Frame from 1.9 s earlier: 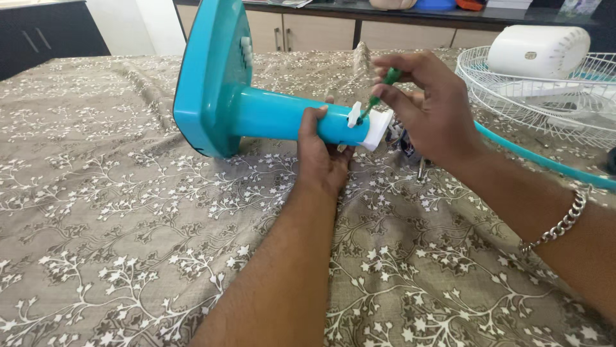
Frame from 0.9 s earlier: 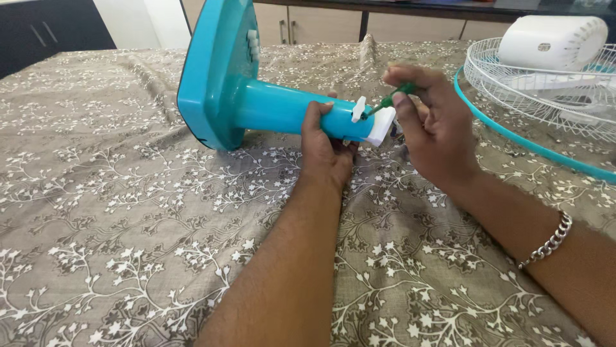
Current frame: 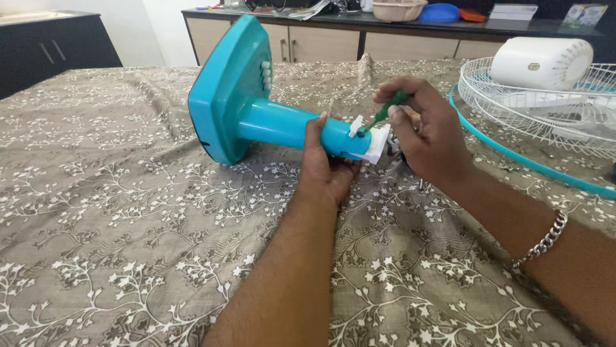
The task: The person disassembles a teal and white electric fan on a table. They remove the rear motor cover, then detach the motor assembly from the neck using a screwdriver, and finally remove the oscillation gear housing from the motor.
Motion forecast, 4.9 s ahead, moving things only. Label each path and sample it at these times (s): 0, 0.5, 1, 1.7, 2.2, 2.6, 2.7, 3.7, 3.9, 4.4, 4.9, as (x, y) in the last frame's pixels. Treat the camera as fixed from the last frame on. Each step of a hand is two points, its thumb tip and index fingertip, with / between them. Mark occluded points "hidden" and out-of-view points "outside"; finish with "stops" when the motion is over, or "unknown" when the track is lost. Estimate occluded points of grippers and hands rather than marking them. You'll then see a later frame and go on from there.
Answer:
green screwdriver: (383, 112) (375, 105) (371, 106) (374, 107) (373, 103) (376, 103) (375, 103) (442, 124) (435, 135) (439, 117) (405, 102)
left hand: (321, 116)/(336, 118) (295, 123)/(336, 125) (293, 143)/(337, 133) (290, 152)/(336, 132) (295, 148)/(330, 135) (302, 140)/(335, 140) (300, 139)/(333, 136) (421, 43)/(405, 111) (471, 55)/(428, 83) (353, 124)/(349, 138) (339, 107)/(349, 126)
right hand: (389, 111)/(386, 87) (369, 95)/(370, 71) (363, 103)/(364, 84) (372, 99)/(373, 86) (365, 106)/(367, 77) (378, 93)/(371, 73) (373, 97)/(372, 76) (435, 114)/(393, 113) (421, 116)/(387, 120) (414, 81)/(412, 87) (382, 112)/(386, 110)

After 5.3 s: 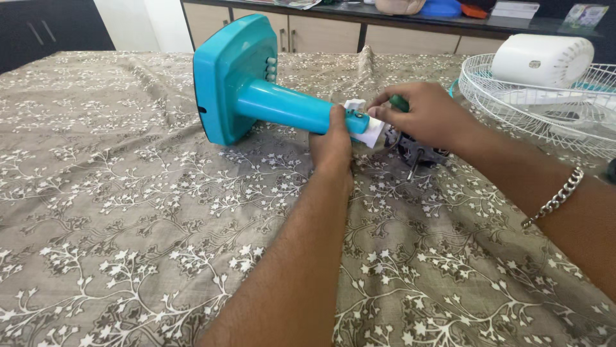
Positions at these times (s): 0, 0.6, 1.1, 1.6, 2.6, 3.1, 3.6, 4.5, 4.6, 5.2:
green screwdriver: (399, 104) (391, 108) (386, 98) (457, 93) (439, 105) (410, 121) (411, 132) stops
long metal bolt: (360, 113) (358, 114) (367, 111) (452, 68) (443, 61) (379, 116) (385, 120) (389, 125) stops
left hand: (338, 107)/(334, 114) (343, 110)/(336, 112) (343, 111)/(342, 117) (346, 109)/(348, 163) (407, 100)/(400, 93) (369, 110)/(366, 103) (375, 117)/(374, 109) (379, 123)/(373, 104) (380, 123)/(369, 95) (379, 125)/(369, 98)
right hand: (372, 118)/(372, 105) (361, 125)/(367, 109) (369, 104)/(378, 103) (449, 81)/(433, 69) (454, 69)/(439, 79) (385, 121)/(390, 116) (391, 127)/(391, 124) (395, 128)/(390, 130) (400, 126)/(397, 130) (398, 131)/(395, 132)

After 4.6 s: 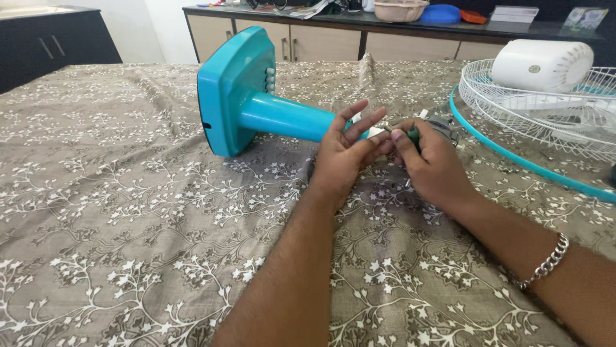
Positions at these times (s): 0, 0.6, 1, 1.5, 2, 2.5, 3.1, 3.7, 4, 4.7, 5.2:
green screwdriver: (412, 139) (409, 141) (412, 140) (408, 142) (410, 140) (406, 140) (415, 155) (413, 160) (416, 148) stops
left hand: (376, 131)/(365, 104) (376, 133)/(366, 107) (381, 139)/(371, 103) (373, 134)/(366, 110) (371, 133)/(363, 106) (369, 128)/(356, 109) (378, 135)/(374, 112) (377, 127)/(384, 120) (381, 127)/(383, 112) (379, 130)/(384, 127) (378, 131)/(371, 118)

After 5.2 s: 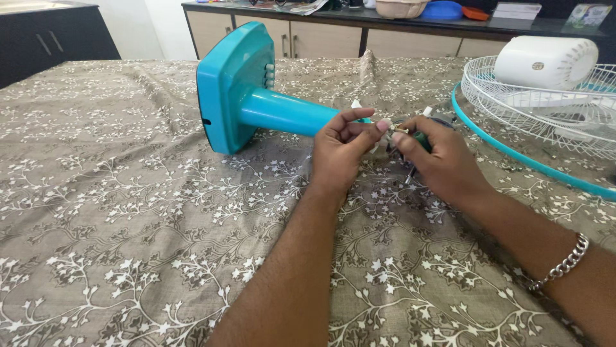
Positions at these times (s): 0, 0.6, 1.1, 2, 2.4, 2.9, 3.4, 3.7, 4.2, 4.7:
long metal bolt: (398, 129) (399, 130) (398, 129) (388, 132) (386, 132) (385, 142) (391, 132) stops
left hand: (379, 127)/(373, 114) (378, 127)/(371, 115) (378, 123)/(365, 113) (378, 122)/(384, 119) (372, 118)/(376, 130) (377, 123)/(372, 141) (381, 119)/(387, 134) (386, 120)/(384, 137) (384, 119)/(382, 133) (384, 121)/(381, 140)
right hand: (394, 139)/(399, 142) (388, 144)/(397, 143) (392, 143)/(399, 138) (399, 129)/(395, 132) (390, 143)/(393, 130) (387, 151)/(391, 139) (390, 142)/(395, 130) stops

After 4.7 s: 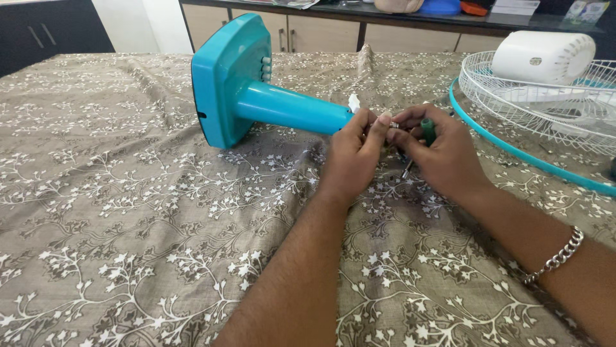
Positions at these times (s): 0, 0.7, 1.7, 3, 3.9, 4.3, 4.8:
green screwdriver: (426, 134) (425, 134) (424, 133) (537, 127) (505, 109) (453, 97) (377, 111)
grey metal fan motor: (428, 131) (428, 131) (428, 131) (428, 131) (428, 131) (428, 131) (417, 152)
left hand: (385, 115)/(381, 134) (385, 118)/(381, 136) (389, 118)/(388, 137) (319, 99)/(321, 117) (322, 100)/(298, 120) (334, 99)/(325, 108) (337, 117)/(348, 115)
right hand: (391, 135)/(395, 123) (394, 135)/(398, 125) (399, 129)/(400, 119) (504, 140)/(522, 144) (472, 103)/(478, 107) (418, 102)/(430, 103) (353, 132)/(356, 110)

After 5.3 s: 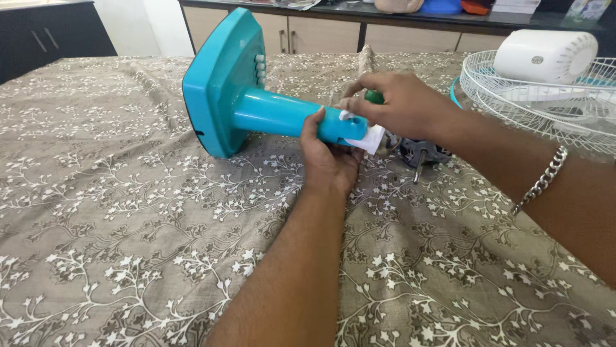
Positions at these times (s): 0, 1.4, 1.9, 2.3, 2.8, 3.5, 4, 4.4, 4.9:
teal fan base and stand: (248, 107) (244, 100) (240, 102) (242, 97) (238, 105) (239, 100) (241, 97) (234, 85) (222, 79)
green screwdriver: (374, 97) (378, 103) (372, 115) (362, 112) (359, 114) (355, 110) (361, 119) (363, 109) (365, 103)
grey metal fan motor: (424, 147) (425, 156) (424, 158) (425, 159) (421, 162) (423, 160) (423, 160) (424, 158) (417, 155)
left hand: (316, 109)/(338, 108) (316, 112)/(338, 108) (312, 113)/(336, 110) (314, 112)/(337, 110) (309, 114)/(331, 112) (313, 114)/(336, 112) (316, 114)/(336, 114) (316, 103)/(327, 106) (302, 103)/(311, 102)
right hand: (348, 109)/(350, 97) (363, 119)/(348, 110) (359, 128)/(344, 124) (347, 133)/(338, 118) (342, 140)/(351, 120) (343, 137)/(346, 111) (357, 138)/(347, 134) (351, 127)/(338, 111) (347, 128)/(342, 95)

